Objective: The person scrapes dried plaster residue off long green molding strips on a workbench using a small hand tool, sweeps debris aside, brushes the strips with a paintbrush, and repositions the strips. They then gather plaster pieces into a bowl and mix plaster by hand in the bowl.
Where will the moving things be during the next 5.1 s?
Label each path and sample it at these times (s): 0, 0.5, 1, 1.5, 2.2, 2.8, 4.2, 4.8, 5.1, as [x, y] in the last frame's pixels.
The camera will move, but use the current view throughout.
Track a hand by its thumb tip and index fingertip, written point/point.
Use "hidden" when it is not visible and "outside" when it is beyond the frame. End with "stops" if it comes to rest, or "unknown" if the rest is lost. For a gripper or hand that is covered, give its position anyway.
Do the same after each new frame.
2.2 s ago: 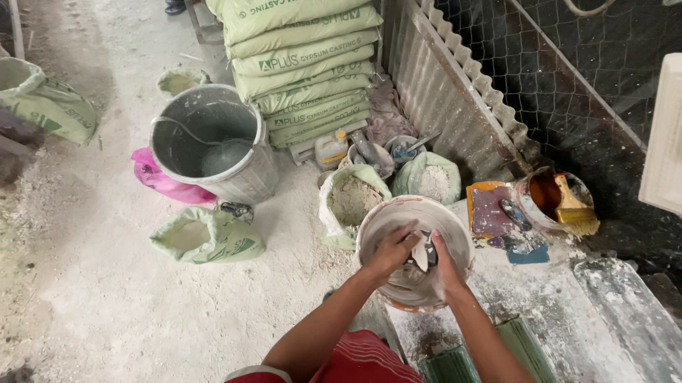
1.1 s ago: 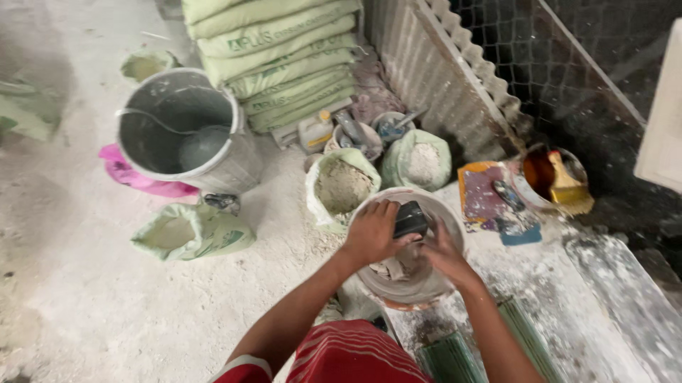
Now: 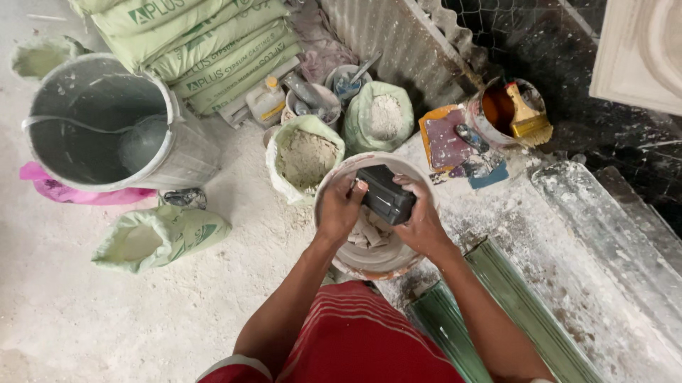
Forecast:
small black plastic container: [385, 194] [459, 154] [450, 154] [460, 145] stops
orange plastic mixing bowl: [374, 217] [374, 217] [374, 217] [378, 218] [375, 215] [374, 218] [391, 234] [397, 260] [351, 182]
dried plaster pieces: [367, 229] [367, 229] [367, 229] [367, 229] [365, 216] [366, 215] [370, 241] [370, 253] [349, 198]
left hand: [367, 184]/[363, 171] [363, 189]/[364, 182] [336, 194]/[341, 184] [330, 180]/[326, 171] [326, 223]/[315, 195] [373, 152]/[371, 142] [335, 186]/[357, 187] [338, 212]/[361, 217] [299, 175]/[321, 175]
right hand: [391, 217]/[405, 181] [487, 152]/[457, 153] [479, 134]/[450, 147] [446, 187]/[447, 174] [405, 173]/[407, 154] [419, 220]/[419, 212] [419, 214]/[410, 207] [429, 221]/[422, 210] [407, 165]/[411, 150]

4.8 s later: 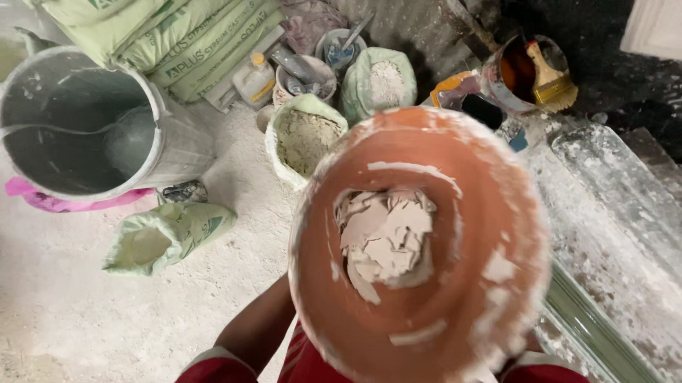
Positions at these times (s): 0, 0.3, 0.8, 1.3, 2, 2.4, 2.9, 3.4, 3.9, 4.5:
orange plastic mixing bowl: [418, 245] [361, 167] [294, 121] [328, 106] [393, 166] [423, 194] [424, 245] [423, 214] [405, 215] [402, 186]
purple-handled putty knife: [493, 140] [493, 140] [493, 140] [493, 140] [493, 140] [493, 140] [493, 140] [435, 104] [426, 217] hidden
dried plaster pieces: [386, 236] [358, 180] hidden hidden hidden [314, 140] stops
left hand: [351, 202]/[375, 203] [304, 164]/[327, 160] [227, 134]/[244, 132] [314, 113]/[275, 63] [311, 131]/[335, 130] [369, 136]/[394, 142] [452, 165]/[458, 144] [414, 123]/[417, 105] [394, 227]/[417, 208] [405, 201]/[407, 197]
right hand: [449, 202]/[438, 190] [422, 145]/[423, 127] [344, 117]/[326, 125] [383, 110]/[364, 99] [471, 151]/[459, 142] [479, 208]/[480, 180] [479, 267]/[469, 260] [470, 254]/[491, 235] [462, 226]/[492, 208] [468, 163]/[452, 156]

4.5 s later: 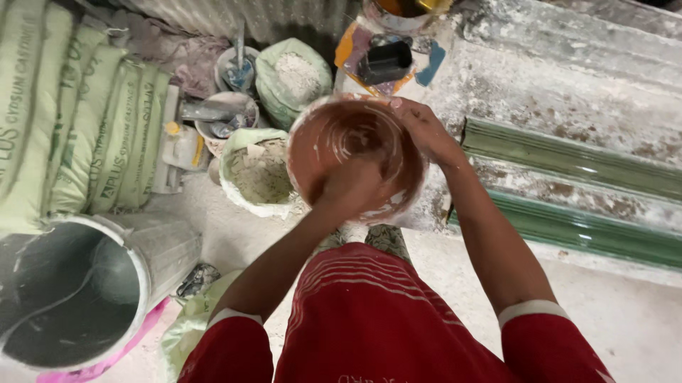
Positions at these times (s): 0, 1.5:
left hand: [368, 170]/[368, 165] [343, 172]/[348, 153]
right hand: [398, 104]/[381, 105] [377, 98]/[366, 94]

